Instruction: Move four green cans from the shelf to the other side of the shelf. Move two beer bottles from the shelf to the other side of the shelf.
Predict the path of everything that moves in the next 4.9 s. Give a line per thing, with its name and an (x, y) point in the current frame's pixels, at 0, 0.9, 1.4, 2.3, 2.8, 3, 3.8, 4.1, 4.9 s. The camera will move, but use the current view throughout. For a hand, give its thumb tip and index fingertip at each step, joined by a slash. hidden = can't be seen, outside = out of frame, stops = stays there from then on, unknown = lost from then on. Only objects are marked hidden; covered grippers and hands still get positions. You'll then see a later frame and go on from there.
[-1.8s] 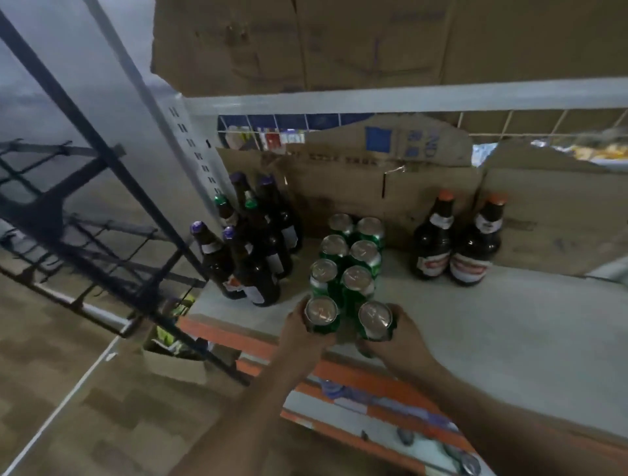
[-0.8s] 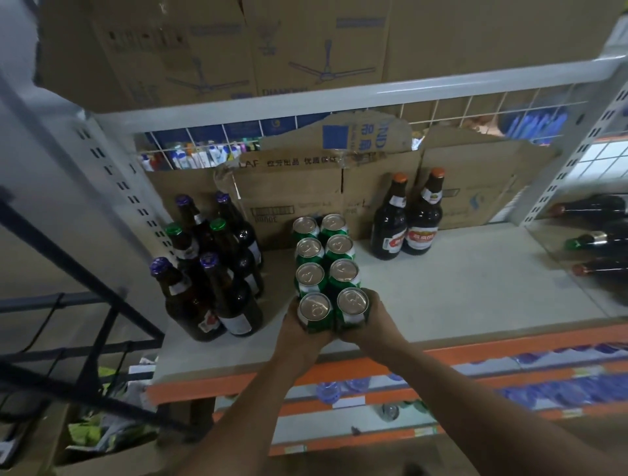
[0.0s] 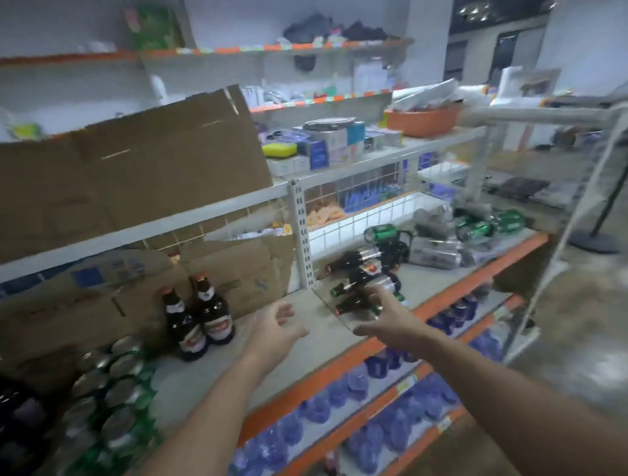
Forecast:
brown beer bottle with orange cap: (371, 300) (370, 293) (370, 293) (326, 269) (328, 272) (306, 274) (191, 347) stops
brown beer bottle with green cap: (363, 279) (358, 273) (354, 275) (348, 258) (344, 261) (330, 253) (242, 326) (225, 331) (227, 328)
left hand: (306, 335)/(295, 312) (352, 291)/(351, 301) (356, 274)/(349, 289) (331, 256)/(313, 259) (343, 269)/(321, 268) (319, 271)/(303, 270) (215, 341)/(187, 336) (216, 339)/(186, 336) (212, 356)/(185, 341)
right hand: (357, 331)/(363, 290) (373, 271)/(363, 257) (359, 272)/(354, 268) (338, 249)/(342, 245) (350, 272)/(341, 254) (333, 266)/(329, 247) (233, 345)/(240, 322) (220, 352)/(226, 334) (213, 355)/(226, 332)

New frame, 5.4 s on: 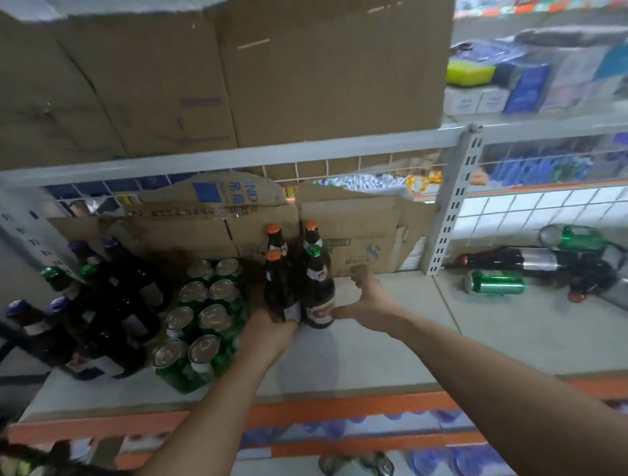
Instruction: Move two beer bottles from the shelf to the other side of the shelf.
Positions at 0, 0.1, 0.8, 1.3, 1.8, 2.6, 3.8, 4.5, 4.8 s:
brown beer bottle with red-orange cap: (595, 278) (595, 278) (595, 278) (595, 278) (579, 273) (545, 273) (485, 274) (474, 275) (461, 272)
brown beer bottle with red-orange cap: (520, 260) (520, 260) (520, 260) (520, 260) (520, 260) (520, 260) (499, 260) (552, 248) (553, 247)
left hand: (303, 317)/(292, 308) (342, 319)/(325, 321) outside outside/(602, 265) (571, 283)/(567, 269) (576, 280)/(556, 255) (538, 266)/(505, 256) (527, 270)/(490, 256) (518, 275)/(479, 268)
right hand: (327, 312)/(347, 271) (362, 321)/(381, 272) outside outside (590, 295)/(565, 274) (588, 248)/(568, 238) (518, 274)/(498, 248) (539, 267)/(552, 246) (547, 268)/(529, 252)

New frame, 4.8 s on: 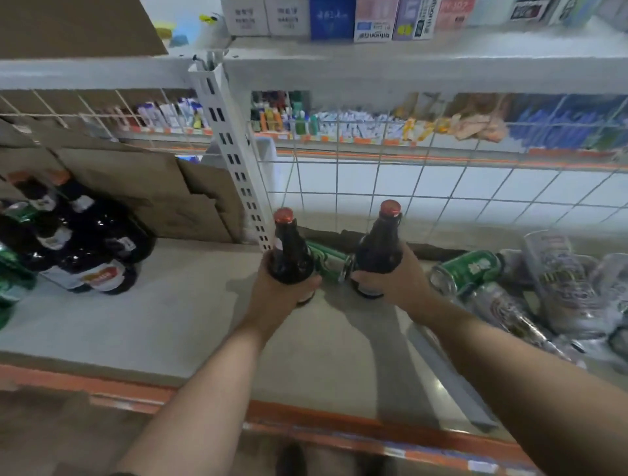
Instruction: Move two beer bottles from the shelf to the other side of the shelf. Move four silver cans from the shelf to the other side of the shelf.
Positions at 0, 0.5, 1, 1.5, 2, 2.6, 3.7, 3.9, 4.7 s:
brown beer bottle with red-orange cap: (291, 258) (132, 255) outside outside (4, 290) (27, 281) hidden hidden hidden
brown beer bottle with red-orange cap: (378, 251) (251, 227) (58, 308) (67, 297) (46, 296) (60, 290) stops
left hand: (323, 279)/(296, 259) (186, 276)/(155, 254) outside (8, 337)/(7, 303) outside/(32, 282) (38, 318)/(41, 277) (176, 447)/(184, 387) outside/(298, 412) (519, 337)/(522, 286)
right hand: (350, 278)/(372, 248) (224, 271)/(250, 232) (25, 352)/(62, 301) (39, 333)/(78, 293) (14, 322)/(57, 294) (18, 315)/(73, 286) outside outside (582, 367)/outside

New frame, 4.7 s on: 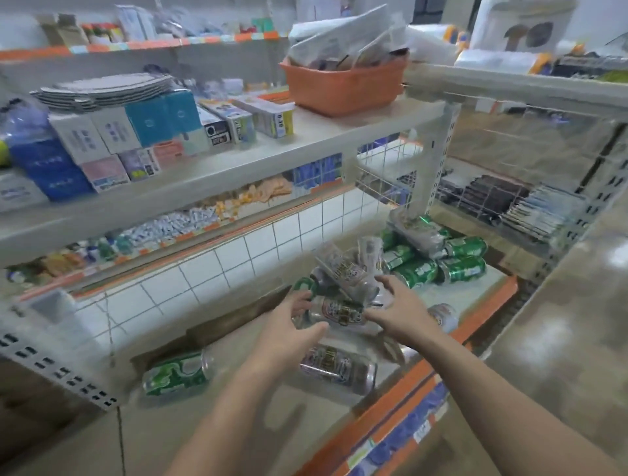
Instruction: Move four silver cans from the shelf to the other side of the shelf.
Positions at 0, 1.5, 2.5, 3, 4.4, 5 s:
tall silver can: (337, 367) (174, 379) (60, 419) outside outside outside
tall silver can: (345, 272) (268, 350) (190, 350) (82, 434) (25, 441) (4, 429)
left hand: (326, 324)/(313, 291) (217, 378)/(192, 381) (113, 411)/(67, 398) outside outside outside
right hand: (365, 316)/(375, 278) (277, 378)/(266, 347) (173, 404)/(164, 375) outside/(69, 467) outside/(16, 436) outside

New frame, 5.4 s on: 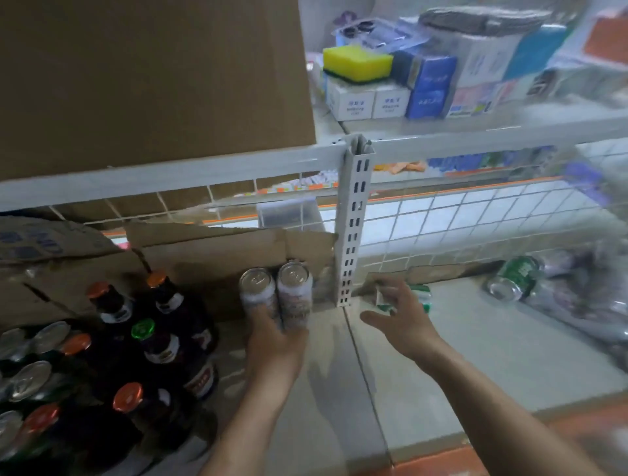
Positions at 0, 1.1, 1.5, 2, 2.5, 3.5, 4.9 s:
tall silver can: (579, 309) (602, 322) (589, 270) (575, 272) (542, 269) (256, 351) (263, 337)
tall silver can: hidden (614, 272) outside outside (611, 269) (320, 338) (303, 327)
left hand: (314, 308)/(286, 299) (602, 324)/(599, 303) (609, 291)/(595, 263) (598, 290)/(576, 265) (570, 285)/(536, 260) (291, 363)/(256, 338) (294, 398)/(265, 368)
right hand: (363, 316)/(376, 288) (609, 293)/(613, 290) outside outside (594, 280)/(598, 269) (310, 373)/(311, 360) (313, 375)/(335, 318)

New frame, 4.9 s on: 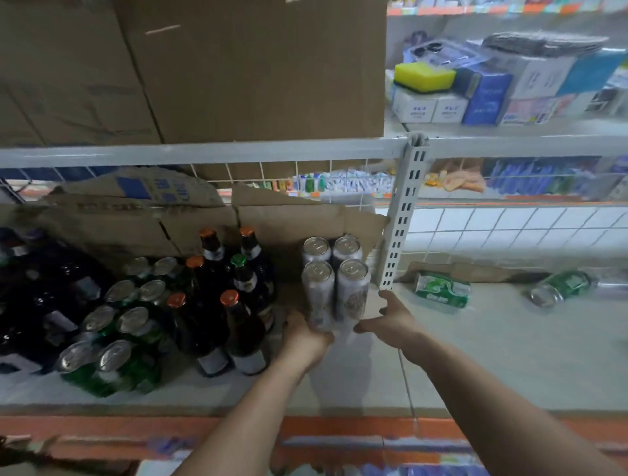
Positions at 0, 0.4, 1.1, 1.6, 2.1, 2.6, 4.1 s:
tall silver can: (608, 285) (608, 285) (608, 285) (608, 285) (608, 285) hidden outside
left hand: (338, 339)/(314, 319) (453, 343)/(431, 317) outside outside outside outside outside/(624, 282)
right hand: (355, 327)/(378, 290) (461, 353)/(477, 306) outside outside outside outside outside

